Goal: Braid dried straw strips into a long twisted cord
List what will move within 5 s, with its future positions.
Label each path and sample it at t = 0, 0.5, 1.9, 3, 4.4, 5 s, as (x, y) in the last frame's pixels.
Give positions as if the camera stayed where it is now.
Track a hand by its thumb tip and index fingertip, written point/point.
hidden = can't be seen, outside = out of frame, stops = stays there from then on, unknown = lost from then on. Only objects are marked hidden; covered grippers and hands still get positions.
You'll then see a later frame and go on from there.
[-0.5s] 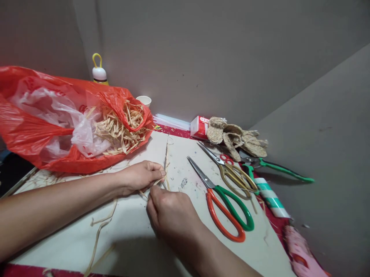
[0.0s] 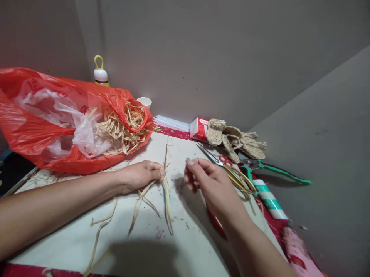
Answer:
braided straw cord: (165, 174) (164, 174) (163, 175) (163, 177) (159, 176) (157, 178)
left hand: (172, 173)/(162, 181) (169, 175)/(163, 184) (162, 189)/(166, 190) (164, 175)/(163, 187) (162, 180)/(162, 186) unknown
right hand: (180, 167)/(184, 184) (164, 173)/(165, 185) (160, 175)/(167, 189) (160, 180)/(164, 189) (185, 145)/(183, 145) (128, 157)/(120, 154)

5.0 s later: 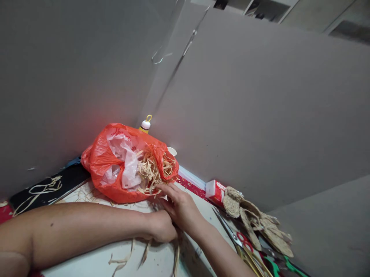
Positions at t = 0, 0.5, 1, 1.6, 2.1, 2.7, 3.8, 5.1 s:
dried straw strip: hidden (177, 181) (235, 213) (169, 221) (153, 221) (155, 197) (160, 204) (160, 204)
right hand: (161, 198)/(154, 193) (190, 177)/(190, 176) (223, 175)/(227, 177) (153, 190)/(154, 191) (154, 185)/(154, 188) (161, 159)/(159, 159) (170, 164)/(172, 162) (143, 168)/(140, 170)

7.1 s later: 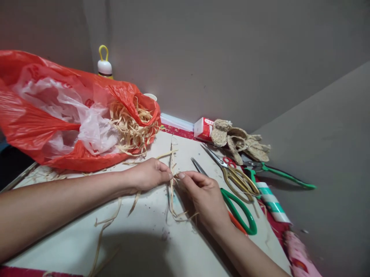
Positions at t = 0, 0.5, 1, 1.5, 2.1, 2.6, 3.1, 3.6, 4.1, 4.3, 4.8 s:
left hand: (176, 176)/(170, 184) (177, 176)/(171, 187) (179, 178)/(176, 189) (179, 178)/(170, 188) (177, 179)/(172, 188) (173, 178)/(167, 187) (173, 180)/(165, 186) (176, 180)/(167, 189) (176, 181)/(168, 189) (181, 178)/(171, 187) (179, 178)/(167, 186)
right hand: (179, 175)/(177, 179) (177, 178)/(180, 181) (177, 176)/(176, 179) (176, 179)/(178, 182) (176, 181)/(183, 186) (177, 179)/(180, 187) (174, 180)/(181, 192) (174, 188)/(174, 195) (162, 233)/(168, 223) (195, 172)/(189, 172) (173, 178)/(179, 194)

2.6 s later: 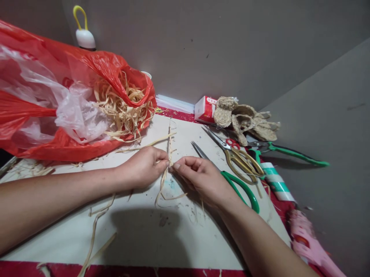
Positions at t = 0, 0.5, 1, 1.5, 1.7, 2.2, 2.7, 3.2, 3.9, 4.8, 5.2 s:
left hand: (169, 164)/(163, 174) (170, 166)/(160, 172) (172, 166)/(162, 176) (172, 166)/(164, 175) (177, 163)/(167, 173) (174, 163)/(162, 173) (167, 170)/(161, 177) (172, 179)/(175, 194) (168, 164)/(171, 169) (174, 168)/(171, 181) (169, 170)/(161, 177)
right hand: (173, 165)/(177, 172) (169, 166)/(178, 177) (170, 174)/(171, 181) (155, 223)/(162, 211) (193, 155)/(186, 156) (169, 164)/(175, 180) (167, 162)/(175, 179) (166, 163)/(177, 181) (170, 164)/(170, 176) (170, 171)/(170, 184) (177, 172)/(185, 187)

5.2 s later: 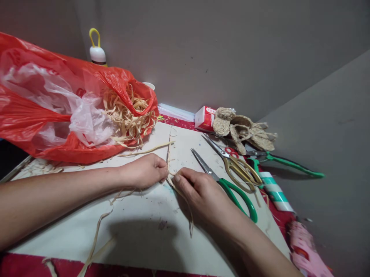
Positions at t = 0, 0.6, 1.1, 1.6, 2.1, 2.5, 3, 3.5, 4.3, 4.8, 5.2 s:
left hand: (169, 174)/(161, 181) (175, 174)/(165, 179) (180, 175)/(173, 181) (180, 175)/(173, 184) (170, 177)/(167, 187) (173, 186)/(172, 192) (169, 180)/(165, 187) (170, 178)/(167, 187) (171, 176)/(165, 182) (173, 176)/(168, 184) (178, 180)/(174, 184)
right hand: (177, 177)/(184, 191) (167, 188)/(167, 195) (199, 172)/(200, 184) (173, 170)/(176, 187) (171, 174)/(172, 185) (171, 175)/(182, 191) (170, 173)/(179, 189) (170, 173)/(173, 186) (173, 183)/(176, 196) (167, 189)/(174, 204) (166, 217)/(172, 229)

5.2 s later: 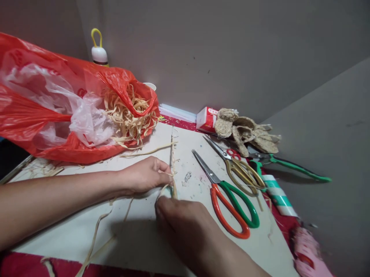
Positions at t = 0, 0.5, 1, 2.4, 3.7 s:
left hand: (178, 181)/(173, 185) (183, 181)/(175, 185) (173, 179)/(166, 186) (166, 180)/(155, 189) (154, 115)/(145, 127)
right hand: (165, 219)/(170, 231) (176, 171)/(175, 188) (171, 175)/(179, 192) (171, 178)/(172, 192) (173, 181)/(182, 195)

